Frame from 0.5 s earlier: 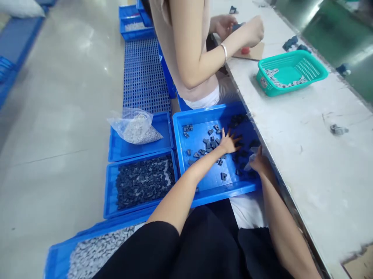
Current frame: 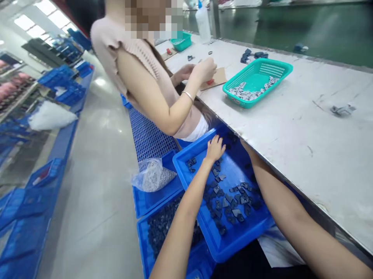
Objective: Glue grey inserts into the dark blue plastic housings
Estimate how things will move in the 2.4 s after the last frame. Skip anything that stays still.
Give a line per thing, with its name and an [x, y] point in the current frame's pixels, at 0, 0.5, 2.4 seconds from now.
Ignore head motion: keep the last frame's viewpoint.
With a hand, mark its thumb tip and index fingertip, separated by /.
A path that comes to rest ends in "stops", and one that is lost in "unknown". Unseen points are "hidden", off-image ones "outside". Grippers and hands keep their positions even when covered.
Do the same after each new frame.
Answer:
bunch of dark blue housings: [228, 201] [229, 199] outside
left hand: [228, 150]/[225, 141] [226, 183]/[225, 175] outside

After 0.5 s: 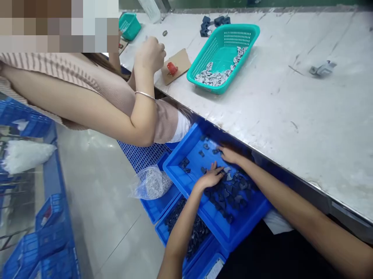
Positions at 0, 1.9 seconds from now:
bunch of dark blue housings: [228, 190] outside
left hand: [223, 175]/[220, 167] outside

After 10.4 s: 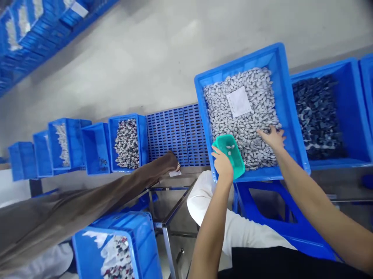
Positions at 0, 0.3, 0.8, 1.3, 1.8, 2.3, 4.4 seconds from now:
green plastic basket: [230, 156] [232, 146] [231, 148] [231, 153] [232, 152] [237, 154] [237, 153]
bunch of grey inserts: hidden hidden [233, 144] [234, 149] [234, 150] [238, 150] [234, 150]
left hand: [226, 153]/[217, 149] [232, 141]/[223, 139] [228, 146]/[220, 142] [227, 150]/[220, 148] [228, 154]/[220, 148] [234, 155]/[225, 154] [235, 155]/[232, 152]
right hand: [261, 132]/[269, 128] [256, 127]/[260, 126] [240, 147]/[242, 142] [246, 132]/[250, 130] [242, 141]/[245, 135] [238, 134]/[240, 130] [232, 157]/[233, 148]

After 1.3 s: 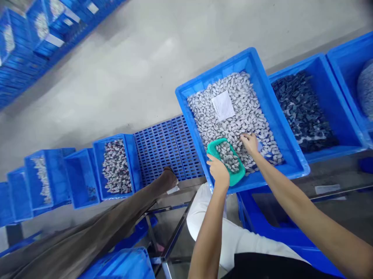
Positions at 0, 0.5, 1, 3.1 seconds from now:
left hand: [221, 159]/[214, 157] [223, 163]/[214, 158] [229, 163]/[220, 163] [230, 163]/[227, 160]
right hand: [237, 136]/[241, 133] [235, 147]/[237, 140] [229, 139]/[231, 135] [228, 165]/[227, 156]

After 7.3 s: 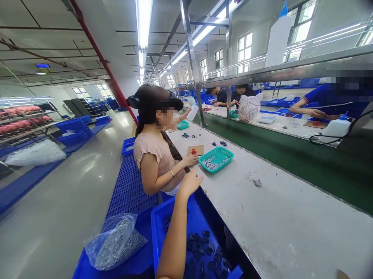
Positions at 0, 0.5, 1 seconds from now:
left hand: [206, 167]/[201, 165] [213, 140]/[206, 135] [220, 135]/[213, 129]

